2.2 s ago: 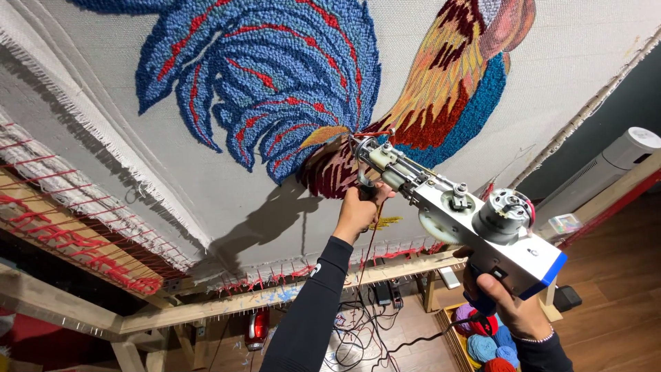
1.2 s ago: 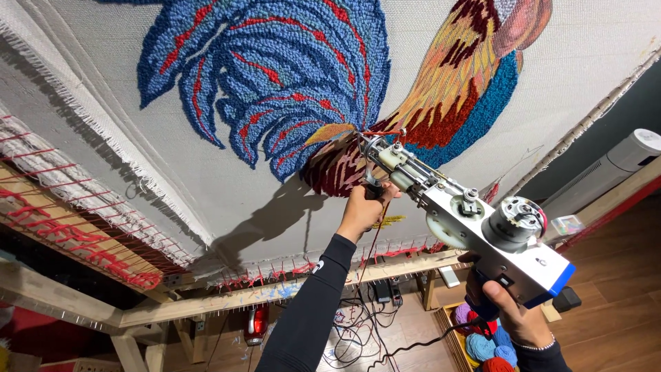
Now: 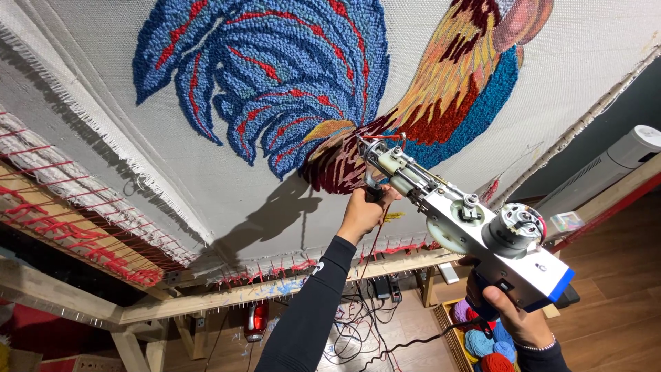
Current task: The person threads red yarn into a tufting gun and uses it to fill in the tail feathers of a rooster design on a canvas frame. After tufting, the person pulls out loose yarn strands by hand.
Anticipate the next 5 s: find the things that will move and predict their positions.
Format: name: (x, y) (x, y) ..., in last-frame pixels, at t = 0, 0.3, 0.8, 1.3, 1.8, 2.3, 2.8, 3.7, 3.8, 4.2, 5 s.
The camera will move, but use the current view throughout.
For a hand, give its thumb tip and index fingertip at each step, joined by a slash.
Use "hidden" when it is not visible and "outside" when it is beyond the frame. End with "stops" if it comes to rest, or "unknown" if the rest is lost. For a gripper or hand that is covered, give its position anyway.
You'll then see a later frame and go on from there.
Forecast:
silver and blue tufting gun: (473, 226) (472, 222) (473, 221) (458, 212) (425, 203) (420, 211) (425, 210) (422, 206) (421, 204) (417, 204) (473, 218)
left hand: (395, 189)/(391, 196) (395, 189)/(392, 192) (396, 184)/(395, 190) (388, 178)/(383, 178) (372, 169)/(372, 171) (339, 165)/(364, 177) (368, 172)/(369, 169) (373, 163)/(370, 175) (372, 163)/(366, 176) (369, 164)/(367, 171) (397, 178)/(397, 187)
right hand: (490, 290)/(488, 275) (488, 287)/(487, 271) (486, 282)/(478, 264) (463, 271)/(469, 257) (455, 261)/(454, 219) (451, 261)/(458, 225) (451, 260)/(453, 216) (447, 259)/(451, 219) (444, 260)/(449, 219) (443, 259)/(445, 220) (493, 294)/(508, 246)

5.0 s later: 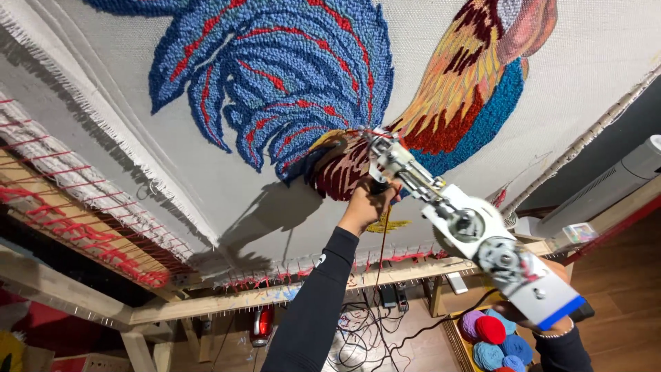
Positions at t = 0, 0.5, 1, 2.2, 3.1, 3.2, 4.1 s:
silver and blue tufting gun: (471, 227) (495, 230) (502, 232) (475, 227) (469, 218) (466, 216) (425, 211)
left hand: (397, 186)/(397, 195) (408, 197)/(413, 188) (362, 138)/(352, 136) (402, 197)/(404, 200) (398, 189)/(401, 189) (397, 187)/(400, 188) (354, 177)/(369, 168)
right hand: (490, 303)/(506, 256) (522, 299)/(517, 284) (537, 307)/(517, 283) (510, 294)/(497, 270) (502, 284)/(492, 262) (499, 280)/(487, 263) (457, 265)/(462, 224)

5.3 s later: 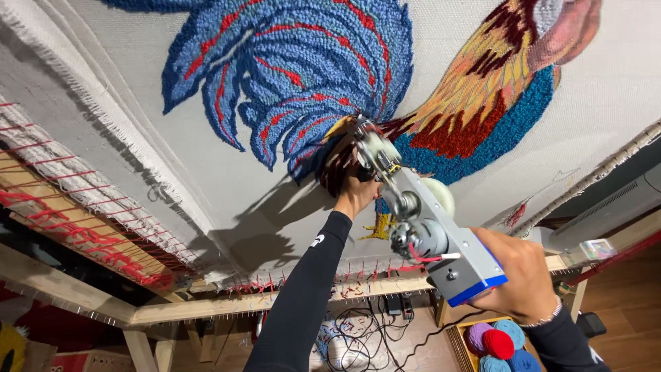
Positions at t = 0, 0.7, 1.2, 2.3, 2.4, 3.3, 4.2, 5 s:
silver and blue tufting gun: (427, 218) (415, 224) (450, 236) (517, 242) (516, 242) (492, 232) (471, 218) (429, 225)
left hand: (381, 173)/(380, 181) (367, 184)/(367, 185) (383, 199)/(382, 208) (366, 145)/(358, 143) (365, 147)/(358, 147) (412, 203)/(405, 207) (399, 196)/(404, 184) (384, 179)/(383, 177)
right hand: (460, 281)/(464, 235) (456, 284)/(459, 241) (483, 305)/(488, 256) (562, 321)/(524, 285) (560, 321)/(522, 284) (541, 307)/(502, 275) (491, 285)/(496, 267) (461, 284)/(469, 238)

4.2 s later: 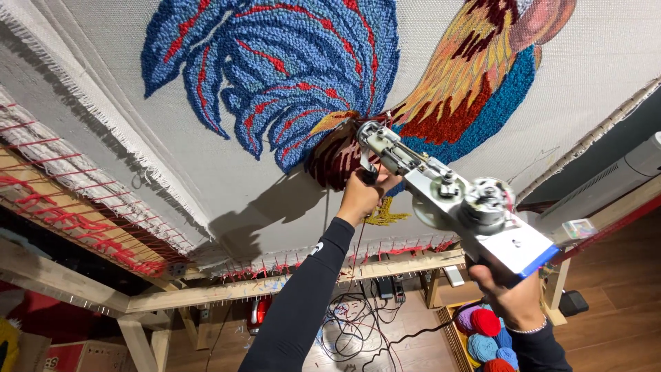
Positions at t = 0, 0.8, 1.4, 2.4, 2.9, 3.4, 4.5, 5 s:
silver and blue tufting gun: (458, 204) (418, 212) (414, 209) (467, 223) (517, 213) (526, 193) (527, 226) (520, 230)
left hand: (389, 184)/(393, 173) (375, 170)/(374, 168) (373, 173)/(368, 157) (390, 195)/(385, 187) (385, 162)/(384, 157) (340, 122)/(335, 123) (349, 139)/(340, 144) (323, 114)/(313, 120)
right hand: (477, 267)/(482, 250) (448, 266)/(455, 221) (459, 274)/(460, 213) (495, 294)/(500, 253) (578, 282)/(502, 246) (583, 267)/(513, 235) (575, 307)/(504, 264) (568, 310)/(501, 267)

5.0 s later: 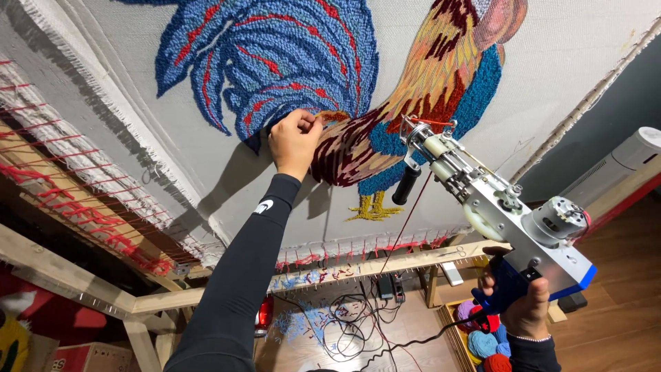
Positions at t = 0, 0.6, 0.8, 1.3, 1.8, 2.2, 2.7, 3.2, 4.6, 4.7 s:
silver and blue tufting gun: (503, 215) (487, 216) (478, 213) (455, 207) (453, 206) (453, 202) (441, 194) (402, 185) (394, 193) (397, 195)
left hand: (321, 117)/(312, 123) (325, 117)/(317, 121) (348, 160)/(345, 153) (384, 187)/(384, 185) (376, 190)/(377, 191) (378, 190)/(372, 194) (381, 178)/(377, 176) (342, 157)/(356, 153) (348, 180)/(346, 181) (346, 181)/(346, 181)
right hand: (547, 283)/(490, 252) (531, 283)/(482, 253) (525, 279)/(480, 249) (495, 263)/(464, 240) (490, 261)/(459, 242) (490, 258)/(458, 238) (470, 246)/(455, 228) (413, 236)/(425, 198) (432, 237)/(425, 190) (437, 238)/(425, 187)

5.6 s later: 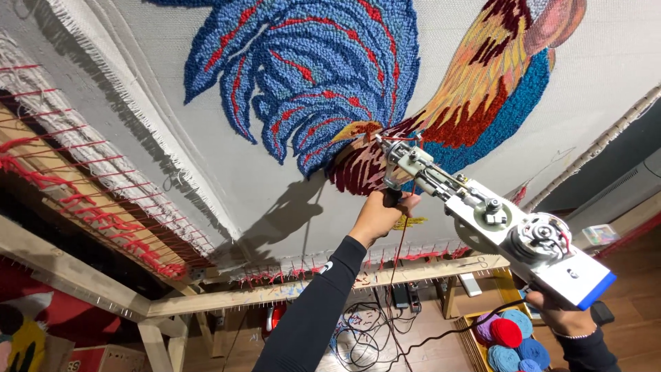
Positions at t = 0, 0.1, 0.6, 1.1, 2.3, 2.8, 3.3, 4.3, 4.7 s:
silver and blue tufting gun: (494, 224) (492, 222) (510, 224) (498, 218) (483, 217) (488, 221) (481, 217) (430, 211) (425, 210)
left hand: (417, 200)/(415, 202) (413, 203)/(412, 202) (373, 137)/(365, 138) (395, 196)/(397, 176) (409, 192)/(409, 188) (411, 191)/(410, 193) (410, 188)/(407, 189) (382, 182)/(385, 178) (377, 178)/(383, 169)
right hand: (527, 295)/(529, 275) (528, 294)/(529, 276) (550, 293)/(529, 268) (543, 295)/(527, 264) (521, 282)/(507, 263) (526, 288)/(517, 262) (513, 280)/(503, 269) (479, 276)/(475, 214) (476, 276)/(470, 210)

